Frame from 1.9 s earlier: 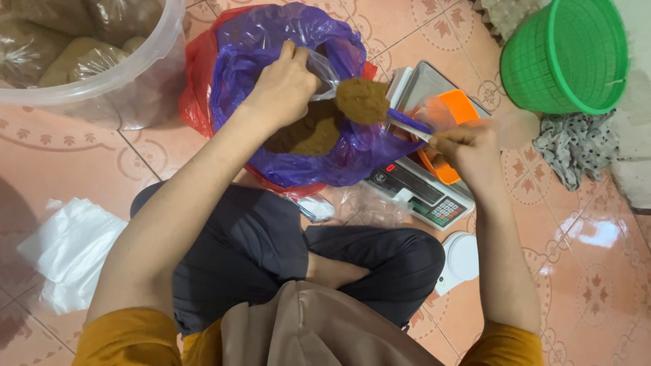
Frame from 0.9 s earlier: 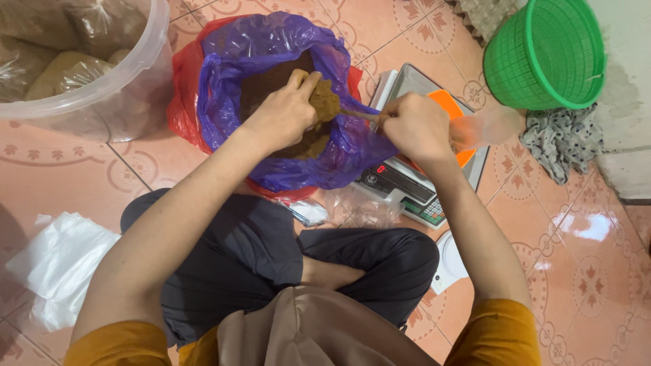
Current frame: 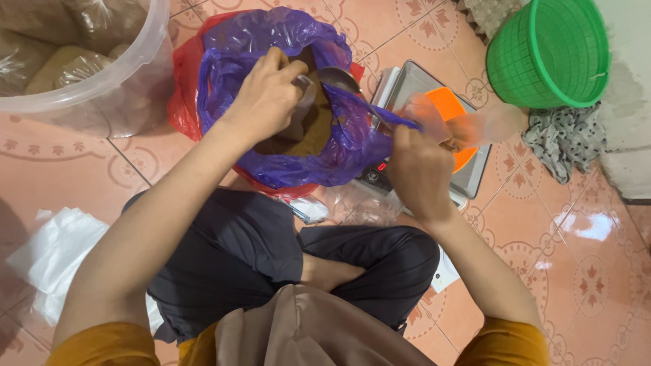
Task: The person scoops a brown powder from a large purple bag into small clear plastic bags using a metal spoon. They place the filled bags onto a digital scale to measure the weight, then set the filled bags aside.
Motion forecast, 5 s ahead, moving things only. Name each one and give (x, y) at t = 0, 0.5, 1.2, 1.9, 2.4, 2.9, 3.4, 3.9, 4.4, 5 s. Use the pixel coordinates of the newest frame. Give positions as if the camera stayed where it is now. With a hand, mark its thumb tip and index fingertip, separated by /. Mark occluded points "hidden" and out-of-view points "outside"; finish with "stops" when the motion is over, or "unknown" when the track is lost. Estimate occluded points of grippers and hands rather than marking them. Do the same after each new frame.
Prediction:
metal spoon: (361, 102) (337, 116) (326, 146) (344, 100) (315, 95) (339, 129) (332, 152) (351, 127) (347, 103) (315, 99)
small clear plastic bag: (301, 102) (303, 78) (278, 83) (293, 76) (300, 83) (285, 80) (281, 83) (285, 82) (293, 83) (300, 86)
left hand: (285, 101)/(294, 94) (285, 90)/(313, 74) (260, 100)/(280, 87) (288, 106)/(298, 102) (284, 104)/(302, 96) (264, 99)/(285, 88) (257, 102)/(277, 91) (264, 101)/(283, 90) (289, 108)/(299, 102) (283, 107)/(300, 99)
right hand: (399, 143)/(399, 137) (356, 132)/(360, 127) (349, 151)/(346, 149) (386, 108)/(385, 111) (339, 120)/(342, 116) (362, 141)/(367, 138) (346, 158)/(344, 157) (386, 139)/(383, 140) (388, 113)/(388, 114) (333, 125)/(337, 112)

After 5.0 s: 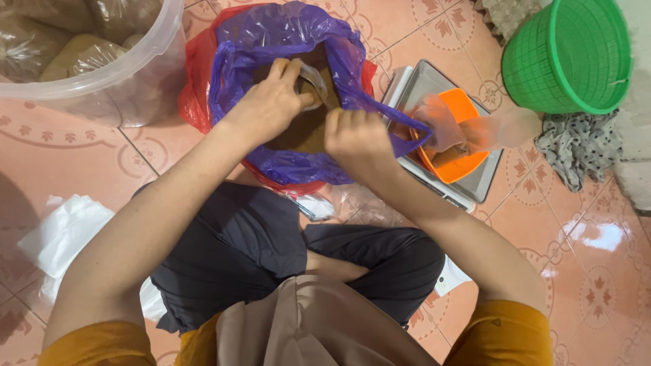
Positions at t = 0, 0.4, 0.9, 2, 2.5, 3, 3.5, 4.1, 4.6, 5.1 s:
metal spoon: (328, 100) (363, 104) (331, 153) (366, 136) (376, 120) (348, 108) (327, 113) (338, 134) (340, 159) (340, 159)
small clear plastic bag: (312, 86) (300, 87) (297, 90) (307, 88) (307, 87) (311, 95) (311, 91) (307, 90) (306, 88) (328, 91)
left hand: (294, 106)/(312, 99) (280, 103)/(301, 94) (275, 103)/(301, 94) (290, 105)/(309, 95) (292, 106)/(308, 98) (298, 112)/(310, 106) (292, 106)/(310, 100) (286, 105)/(306, 96) (292, 104)/(302, 98) (308, 78)/(308, 76)
right hand: (344, 126)/(348, 114) (385, 138)/(390, 137) (341, 159)/(338, 156) (398, 144)/(394, 145) (414, 139)/(410, 139) (383, 116)/(384, 118) (345, 137)/(347, 125) (360, 139)/(361, 140) (317, 71)/(322, 71) (361, 62)/(362, 59)

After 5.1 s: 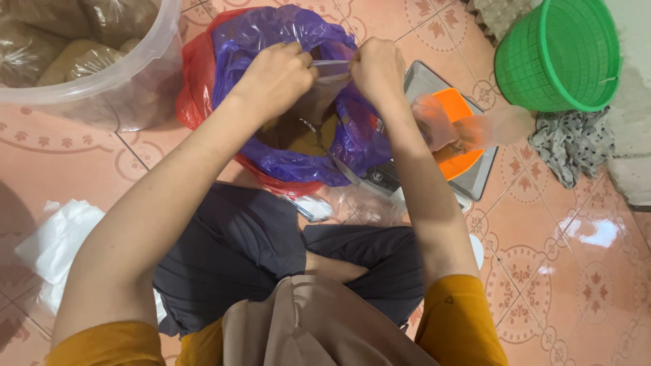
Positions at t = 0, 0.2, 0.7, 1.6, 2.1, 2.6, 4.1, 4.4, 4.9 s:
small clear plastic bag: (322, 91) (328, 89) (333, 83) (326, 95) (496, 154) (573, 136) (470, 120) stops
flat packet of plastic bags: (313, 208) (313, 208) (313, 208) (313, 208) (313, 208) (313, 208) (329, 212) (316, 210) (311, 214)
left hand: (303, 79)/(303, 77) (312, 71)/(314, 69) (310, 68)/(312, 65) (317, 68)/(325, 65) (369, 161)/(374, 141) (336, 245)/(335, 239) (298, 218)/(297, 209) (104, 239)/(92, 229) (101, 278)/(90, 275)
right hand: (355, 62)/(356, 59) (362, 64)/(358, 50) (365, 57)/(361, 37) (355, 69)/(357, 41) (592, 140)/(583, 133) outside (343, 222)/(343, 209) (352, 221)/(348, 212) (362, 212)/(359, 207)

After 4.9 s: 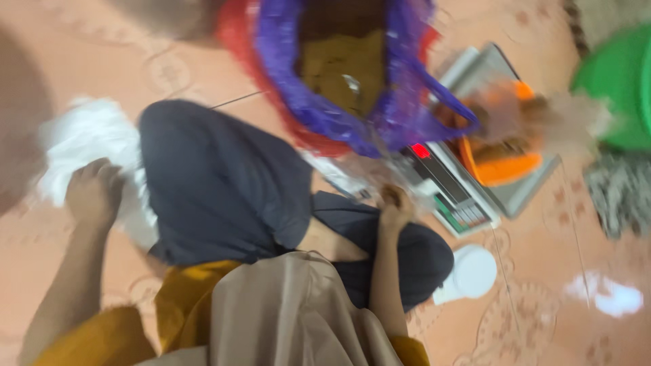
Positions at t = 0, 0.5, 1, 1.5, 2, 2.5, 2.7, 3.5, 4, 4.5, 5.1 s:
metal spoon: (366, 120) (366, 120) (366, 120) (366, 120) (366, 120) (366, 120) (366, 120) (366, 120) (366, 120) (366, 120) (357, 89)
small clear plastic bag: (97, 153) (60, 143) (308, 218) (371, 217) (368, 226) (372, 187) (369, 203) (355, 191) (363, 188) (341, 188) (289, 186)
left hand: (127, 177)/(118, 170) (59, 149)/(66, 148) (297, 211)/(301, 194) (339, 189)/(346, 156) (343, 206)/(340, 200) (329, 184)/(327, 180) (349, 219)/(349, 217) (346, 199)/(344, 192) (333, 188)/(335, 182) (305, 192)/(326, 171) (264, 189)/(278, 166)
right hand: (392, 193)/(390, 186) (385, 193)/(384, 186) (349, 226)/(345, 197) (426, 232)/(425, 238) (407, 221)/(403, 229) (407, 210)/(433, 192) (349, 228)/(369, 193) (342, 209)/(350, 206) (393, 203)/(391, 202) (395, 171)/(398, 160) (367, 109)/(371, 107)

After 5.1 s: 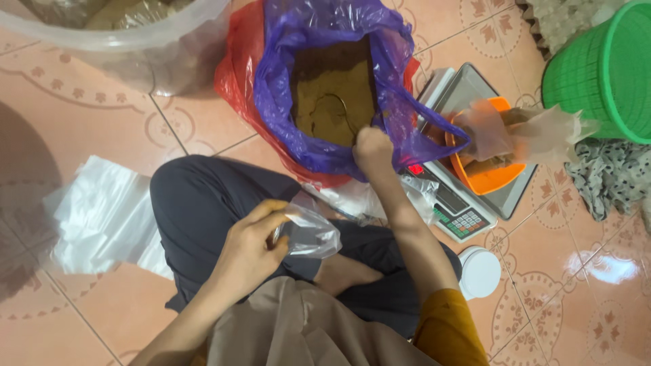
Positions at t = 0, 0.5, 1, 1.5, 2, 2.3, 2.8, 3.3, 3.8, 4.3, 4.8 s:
metal spoon: (348, 122) (360, 127) (374, 133) (391, 141) (404, 150) (401, 132) (392, 123) (381, 103) (391, 122) (353, 146) (423, 117)
small clear plastic bag: (307, 231) (299, 220) (394, 109) (360, 68) (350, 68) (358, 85) (364, 88) (364, 80) (348, 43) (344, 44) (352, 56)
left hand: (284, 237)/(295, 214) (276, 230)/(285, 207) (328, 124)/(346, 91) (331, 51)/(338, 41) (325, 63)/(332, 52) (339, 99)/(348, 79) (341, 109)/(363, 79) (359, 95)/(361, 59) (329, 46)/(339, 14) (324, 43)/(339, 8) (338, 61)/(351, 21)
right hand: (360, 138)/(363, 136) (377, 89)/(377, 86) (373, 134)/(371, 133) (415, 163)/(417, 164) (430, 174)/(433, 169) (426, 158)/(430, 157) (407, 141)/(417, 147) (396, 135)/(403, 119) (408, 140)/(412, 141) (369, 152)/(367, 152) (460, 143)/(457, 150)

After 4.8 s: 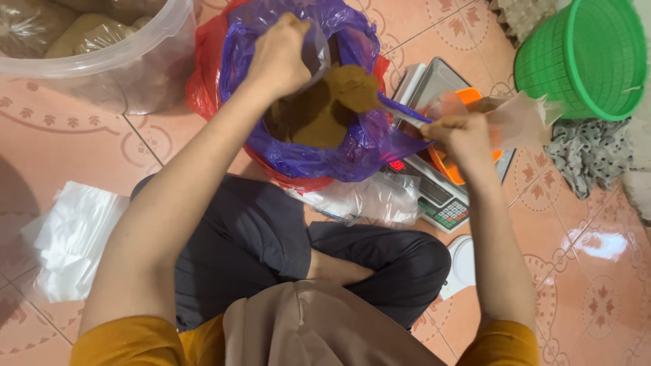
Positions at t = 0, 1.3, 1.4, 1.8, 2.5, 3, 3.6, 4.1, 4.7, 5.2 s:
metal spoon: (387, 108) (350, 93) (368, 83) (356, 112) (320, 134) (387, 104) (372, 98) (350, 89) (327, 118) (323, 139)
small clear plastic bag: (313, 56) (322, 64) (316, 60) (310, 41) (310, 42) (320, 62) (331, 84) (329, 60) (297, 47) (294, 50)
left hand: (300, 62)/(308, 23) (308, 72)/(310, 32) (301, 66)/(305, 29) (290, 46)/(301, 0) (285, 43)/outside (302, 67)/(316, 26) (325, 88)/(336, 52) (317, 72)/(319, 25) (306, 59)/(282, 4) (294, 59)/(281, 4)
right hand: (425, 130)/(424, 137) (382, 129)/(385, 118) (398, 131)/(401, 128) (373, 124)/(380, 125) (340, 142)/(342, 150) (426, 125)/(430, 137) (399, 108)/(411, 121) (376, 125)/(381, 115) (345, 132)/(349, 132) (339, 143)/(346, 149)

